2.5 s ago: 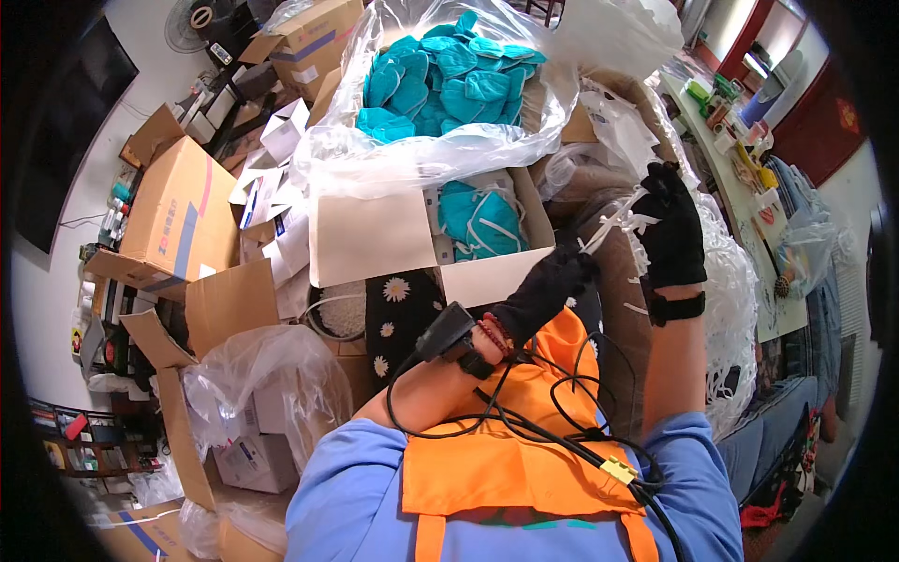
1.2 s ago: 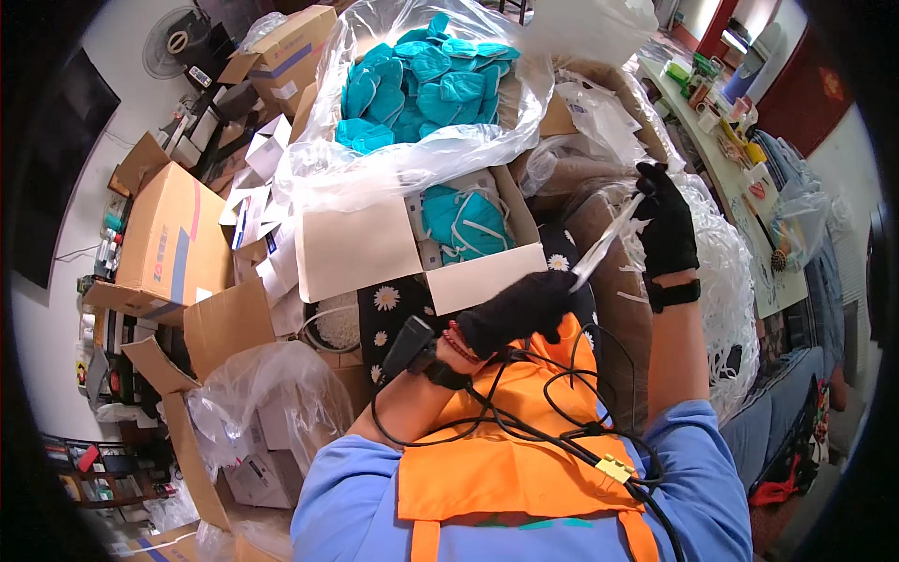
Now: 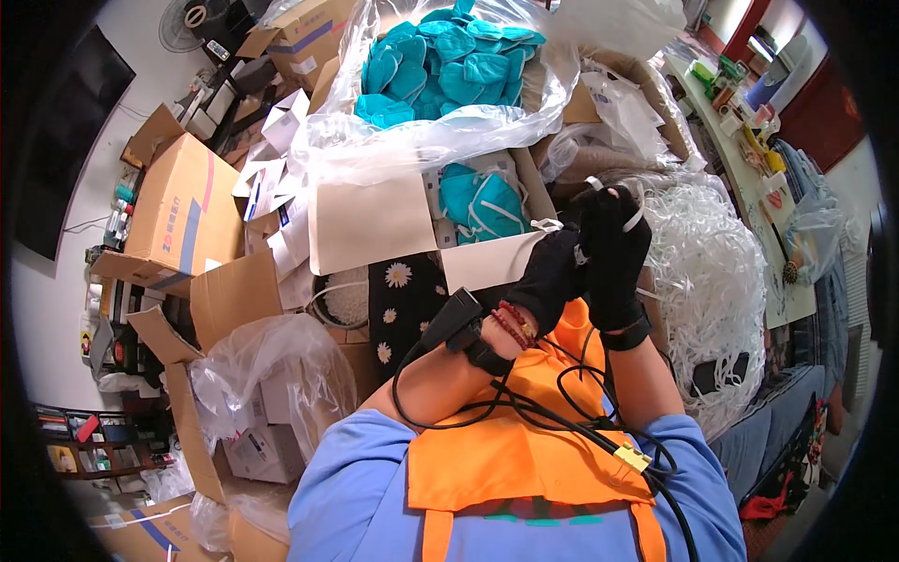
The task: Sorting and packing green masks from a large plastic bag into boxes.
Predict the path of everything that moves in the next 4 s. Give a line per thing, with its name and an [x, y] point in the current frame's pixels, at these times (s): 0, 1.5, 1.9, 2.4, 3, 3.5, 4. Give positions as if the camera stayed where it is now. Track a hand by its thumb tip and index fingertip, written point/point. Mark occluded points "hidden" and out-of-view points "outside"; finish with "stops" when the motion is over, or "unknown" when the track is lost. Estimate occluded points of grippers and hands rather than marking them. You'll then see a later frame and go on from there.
bunch of white elastic straps: [580, 239] [560, 281] [558, 299] [562, 309] [647, 460] [764, 257] hidden
left hand: [593, 267]/[594, 233] [540, 296]/[543, 275] [554, 326]/[546, 310] [547, 330]/[553, 323] [528, 460]/[534, 452] [370, 395]/[378, 388] [328, 268]/[330, 258]
right hand: [598, 196]/[588, 198] [551, 308]/[541, 291] [556, 318]/[550, 318] [578, 318]/[577, 319] [592, 460]/[583, 439] [664, 295]/[657, 282] [691, 233]/[684, 238]

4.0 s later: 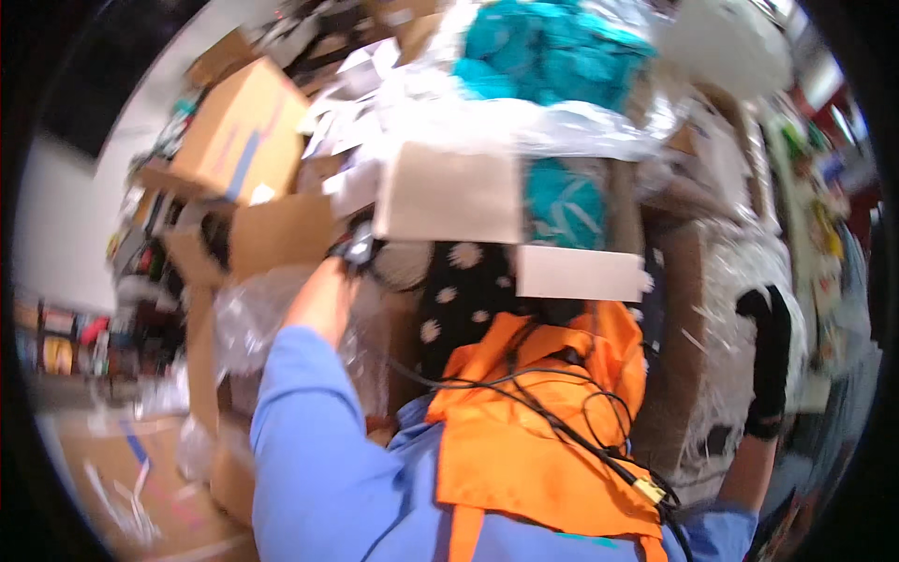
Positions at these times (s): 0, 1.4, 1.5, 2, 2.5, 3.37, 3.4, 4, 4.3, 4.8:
stack of teal masks: [565, 205] [565, 205] [578, 218] [597, 213] [594, 205] [588, 206] [584, 204] [610, 177] [639, 190] [643, 200]
left hand: [383, 227]/[386, 218] [553, 177]/[542, 138] [580, 180]/[558, 142] [592, 215]/[578, 191] [582, 200]/[571, 174] [560, 160]/[556, 152] [557, 158]/[552, 151] [578, 209]/[587, 196] [575, 203]/[568, 188] [628, 221]/[628, 191]
right hand: [758, 297]/[750, 299] [618, 287]/[619, 278] [617, 291]/[618, 287] [631, 277]/[632, 275] [610, 234]/[623, 215] [628, 248]/[627, 238] [630, 247]/[629, 237] [631, 223]/[630, 202] [643, 191]/[654, 178] [639, 181]/[651, 166]

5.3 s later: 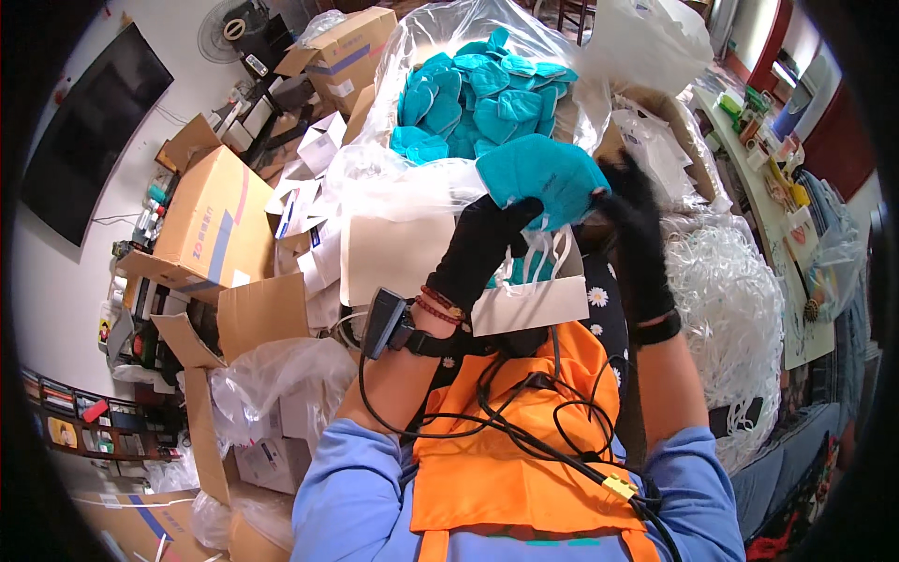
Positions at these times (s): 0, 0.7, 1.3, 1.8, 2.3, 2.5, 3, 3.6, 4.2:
stack of teal masks: [542, 180] [529, 201] [610, 296] [588, 210] [555, 222] [553, 217] [610, 314] [516, 94] hidden
single teal mask: hidden hidden hidden hidden hidden hidden [548, 247] [589, 209] hidden
bunch of white elastic straps: [541, 257] [558, 261] [689, 220] [595, 273] [581, 275] [565, 276] [662, 238] [627, 274] [656, 379]
left hand: [540, 209]/[539, 210] [533, 239]/[536, 222] [603, 310]/[602, 299] [562, 241]/[584, 260] [546, 255]/[549, 226] [541, 235]/[543, 216] [593, 322]/[595, 311] [537, 145]/[540, 128] [603, 268]/[596, 258]
right hand: [598, 190]/[612, 151] [559, 242]/[553, 248] [718, 218]/[721, 203] [607, 227]/[592, 230] [591, 219]/[595, 231] [552, 266]/[550, 272] [706, 223]/[707, 211] [663, 231]/[656, 203] [670, 356]/[663, 354]

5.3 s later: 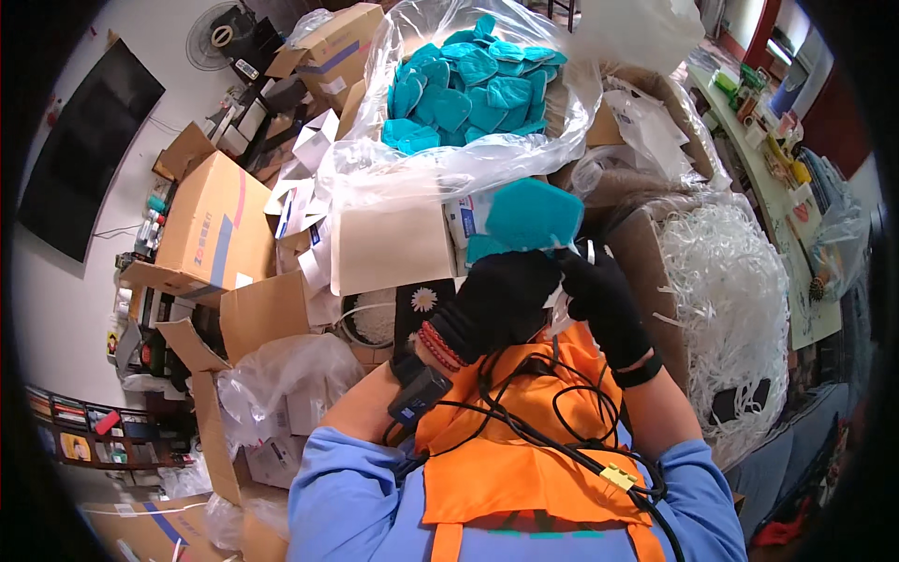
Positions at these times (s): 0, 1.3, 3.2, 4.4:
single teal mask: [535, 215] [593, 279] [562, 181] hidden
bunch of white elastic straps: [566, 288] [552, 336] [575, 278] [571, 243]
left hand: [543, 296]/[547, 277] [400, 162]/[399, 184] [532, 200]/[545, 181] [548, 237]/[574, 203]
right hand: [569, 254]/[573, 279] [575, 309]/[580, 308] [597, 241]/[583, 239] [556, 228]/[549, 212]

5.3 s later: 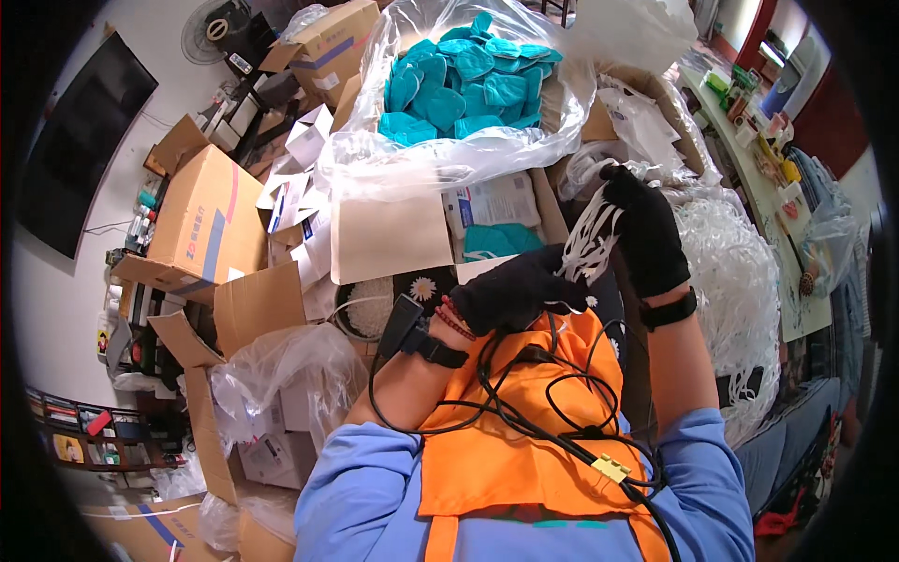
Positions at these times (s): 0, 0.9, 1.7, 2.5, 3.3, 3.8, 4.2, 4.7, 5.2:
bunch of white elastic straps: [593, 235] [552, 246] [563, 266] [546, 329] [575, 335] [632, 315] [601, 308] [583, 311] [577, 324]
left hand: [585, 279]/[591, 276] [530, 237]/[542, 248] [533, 274]/[540, 264] [558, 297]/[543, 287] [548, 348]/[552, 346] [432, 330]/[432, 305] [521, 317]/[523, 304] [566, 321]/[577, 308] [563, 303]/[570, 310]
right hand: [620, 187]/[600, 179] [696, 213]/[687, 204] [582, 260]/[586, 257] [563, 282]/[545, 282] [592, 317]/[571, 325] [666, 285]/[648, 296] [620, 288]/[606, 290] [601, 292]/[580, 283] [597, 297]/[577, 294]

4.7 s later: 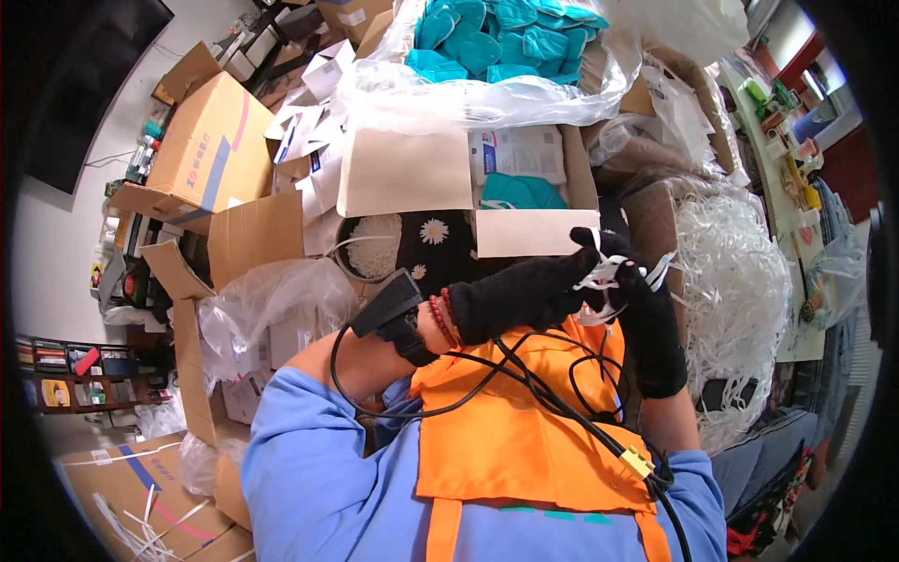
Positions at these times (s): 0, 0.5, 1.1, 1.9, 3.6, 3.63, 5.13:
bunch of white elastic straps: [604, 281] [596, 294] [597, 280] [589, 290] [595, 264] [593, 266] [586, 263]
left hand: [585, 288]/[596, 276] [586, 268]/[592, 277] [574, 290]/[588, 276] [561, 301]/[568, 286] [421, 197]/[404, 148] [472, 214]/[453, 141] [547, 246]/[558, 244]
right hand: [627, 264]/[605, 250] [621, 269]/[600, 262] [612, 264]/[595, 266] [582, 294]/[577, 276] [621, 225]/[608, 224] [612, 227]/[601, 227] [596, 300]/[597, 284]

